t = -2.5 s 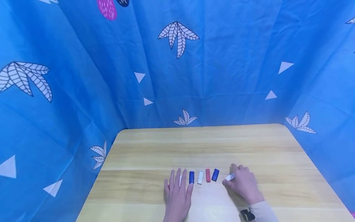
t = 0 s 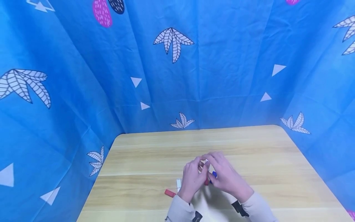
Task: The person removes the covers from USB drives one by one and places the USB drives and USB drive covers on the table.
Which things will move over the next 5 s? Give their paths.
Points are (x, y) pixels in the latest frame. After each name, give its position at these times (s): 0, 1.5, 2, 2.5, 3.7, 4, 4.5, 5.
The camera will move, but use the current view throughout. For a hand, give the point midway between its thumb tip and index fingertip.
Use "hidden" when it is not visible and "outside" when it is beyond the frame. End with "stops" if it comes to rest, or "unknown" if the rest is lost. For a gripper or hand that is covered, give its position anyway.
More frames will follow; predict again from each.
white USB drive: (204, 162) (203, 162) (204, 163) (209, 168) (227, 141) (226, 145) (227, 149) (227, 149)
white USB cap: hidden (200, 162) (200, 162) hidden (185, 154) (187, 156) stops
right hand: (203, 166) (200, 173) (202, 173) (208, 175) (226, 143) (226, 148) (227, 153) (228, 152)

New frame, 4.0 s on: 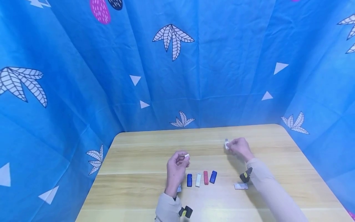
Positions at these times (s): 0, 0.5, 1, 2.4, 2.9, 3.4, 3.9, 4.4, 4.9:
white USB cap: (187, 156) (187, 158) (186, 157) (178, 146) stops
left hand: (186, 156) (187, 159) (186, 158) (177, 147) (176, 149) (166, 145) (155, 165) (153, 176) (157, 177)
right hand: (226, 147) (227, 153) (228, 152) (232, 148) (232, 149) (227, 148) (194, 157) (176, 181) (175, 185)

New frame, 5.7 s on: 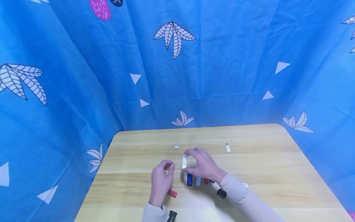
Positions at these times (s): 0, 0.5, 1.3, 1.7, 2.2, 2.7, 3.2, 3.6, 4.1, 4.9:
white USB drive: (185, 161) (191, 156) (198, 162) (198, 168) (199, 168) (230, 146) (230, 133) (227, 137) (223, 146) (223, 148)
white USB cap: (184, 166) (189, 161) (192, 163) (193, 169) (194, 168) (177, 164) (162, 161) (167, 161) (172, 162) (174, 162)
left hand: (172, 164) (189, 160) (194, 165) (196, 171) (196, 171) unknown
right hand: (182, 164) (188, 160) (195, 166) (197, 172) (198, 171) (228, 150) (230, 138) (226, 141) (221, 151) (225, 152)

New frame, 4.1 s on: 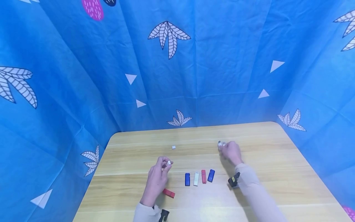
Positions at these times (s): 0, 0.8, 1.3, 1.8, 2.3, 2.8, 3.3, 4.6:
white USB cap: (169, 163) (172, 163) (175, 153) (178, 147) stops
left hand: (168, 164) (171, 164) (174, 154) (177, 149) (177, 149) (175, 149) (175, 148) (158, 172)
right hand: (218, 150) (223, 151) (220, 149) (222, 144) (219, 143) (217, 144) (217, 145) (208, 177)

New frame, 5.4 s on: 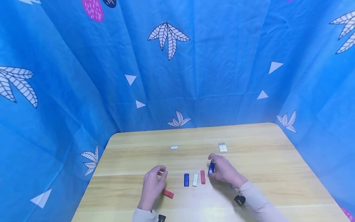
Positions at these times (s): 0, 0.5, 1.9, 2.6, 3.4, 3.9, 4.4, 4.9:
blue USB drive: (212, 167) (211, 155) (202, 162) (201, 168) (205, 168) (228, 132) (221, 134) (217, 141)
blue USB cap: (211, 172) (209, 160) (197, 162) (197, 170) (199, 170) (175, 165) (174, 163) (178, 166)
left hand: (164, 171) (176, 163) (200, 165) (200, 174) (200, 173) (178, 165) (172, 160) (177, 166)
right hand: (207, 169) (207, 157) (198, 164) (199, 171) (210, 166) (227, 136) (221, 140) (217, 148)

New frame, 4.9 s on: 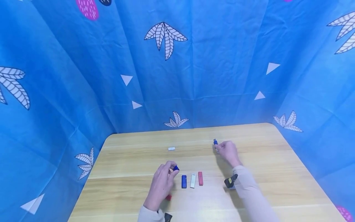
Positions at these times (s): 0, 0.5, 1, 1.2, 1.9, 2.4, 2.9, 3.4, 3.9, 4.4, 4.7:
blue USB cap: (176, 168) (177, 167) (176, 166) (176, 164) (181, 145) (180, 147) stops
left hand: (175, 168) (176, 168) (176, 168) (176, 166) (179, 145) (178, 146) (177, 147) (174, 144) (151, 161) (145, 179) (143, 181)
right hand: (215, 149) (214, 154) (215, 154) (216, 154) (216, 143) (213, 149) (213, 150) (212, 149) (195, 155) (180, 178) (179, 185)

